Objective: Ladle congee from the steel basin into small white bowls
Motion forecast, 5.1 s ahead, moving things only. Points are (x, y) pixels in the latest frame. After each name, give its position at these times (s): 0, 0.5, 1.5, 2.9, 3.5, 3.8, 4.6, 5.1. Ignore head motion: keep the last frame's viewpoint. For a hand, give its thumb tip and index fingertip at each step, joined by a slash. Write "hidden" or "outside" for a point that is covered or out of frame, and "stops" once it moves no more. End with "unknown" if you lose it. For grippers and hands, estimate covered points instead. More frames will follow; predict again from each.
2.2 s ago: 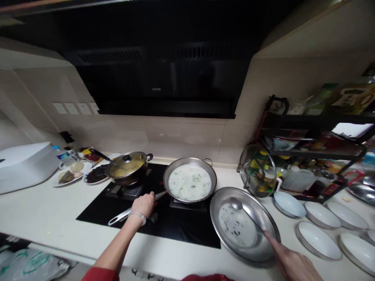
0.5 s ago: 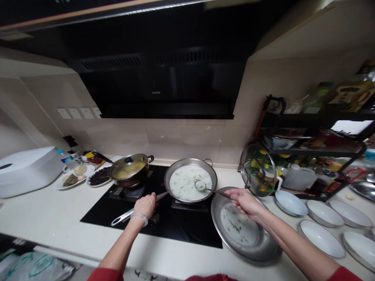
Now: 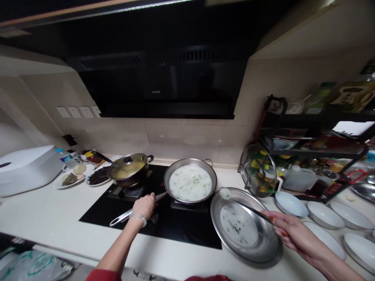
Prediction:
long-handled steel ladle: (247, 207) (256, 219) (211, 193) (254, 219) (211, 190) (209, 192) (220, 196) (238, 201)
right hand: (268, 216)/(260, 213) (284, 254)/(268, 231) (225, 195)/(221, 194) (283, 256)/(267, 235) (222, 198)/(215, 192) (221, 195)/(215, 195) (234, 201)/(230, 199) unknown

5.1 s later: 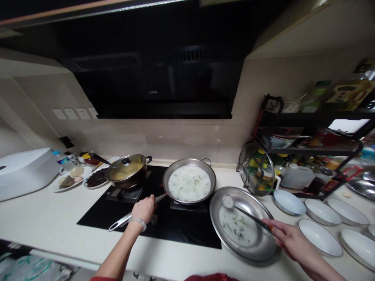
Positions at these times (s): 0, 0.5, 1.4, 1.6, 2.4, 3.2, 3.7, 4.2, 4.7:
long-handled steel ladle: (237, 200) (255, 205) (205, 193) (208, 195) hidden (228, 192) (204, 192) (210, 193) (219, 193)

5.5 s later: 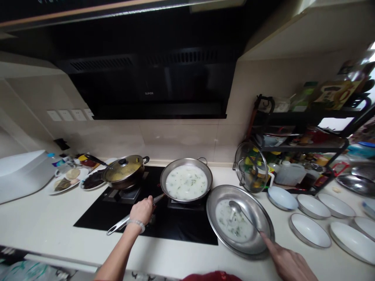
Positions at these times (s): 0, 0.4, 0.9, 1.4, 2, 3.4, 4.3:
long-handled steel ladle: (248, 220) (228, 191) (199, 192) (203, 193) (214, 193) (208, 190) (204, 192)
right hand: (280, 255)/(260, 234) (247, 207)/(238, 198) (210, 196)/(205, 193) (216, 195)/(210, 194) (228, 198)/(224, 196) (221, 199)/(214, 192) (217, 194)/(212, 193)

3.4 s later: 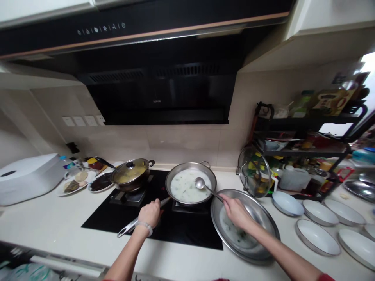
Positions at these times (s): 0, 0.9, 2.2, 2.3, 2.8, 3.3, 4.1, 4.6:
long-handled steel ladle: (212, 192) (208, 194) (250, 215) (254, 217) (211, 192) (205, 194) (215, 193) (247, 214)

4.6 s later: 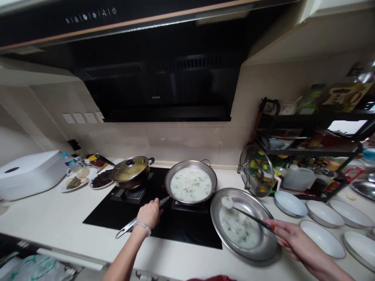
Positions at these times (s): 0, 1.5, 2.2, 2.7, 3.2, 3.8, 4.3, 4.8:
long-handled steel ladle: (248, 215) (204, 194) (213, 196) (249, 218) (229, 204) (209, 190) (205, 192) (213, 195)
right hand: (268, 225)/(261, 221) (215, 197)/(209, 195) (226, 199)/(222, 198) (270, 230)/(261, 224) unknown

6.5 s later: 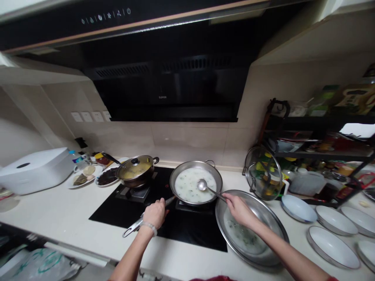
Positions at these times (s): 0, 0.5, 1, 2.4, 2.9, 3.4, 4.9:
long-handled steel ladle: (215, 193) (212, 196) (230, 198) (210, 194) (216, 197) (234, 203) (219, 189)
right hand: (228, 200)/(220, 195) (226, 197)/(220, 197) (247, 204)/(240, 202) (222, 198)/(216, 195) (228, 199)/(224, 198) (252, 211)/(246, 207) (231, 197)/(225, 192)

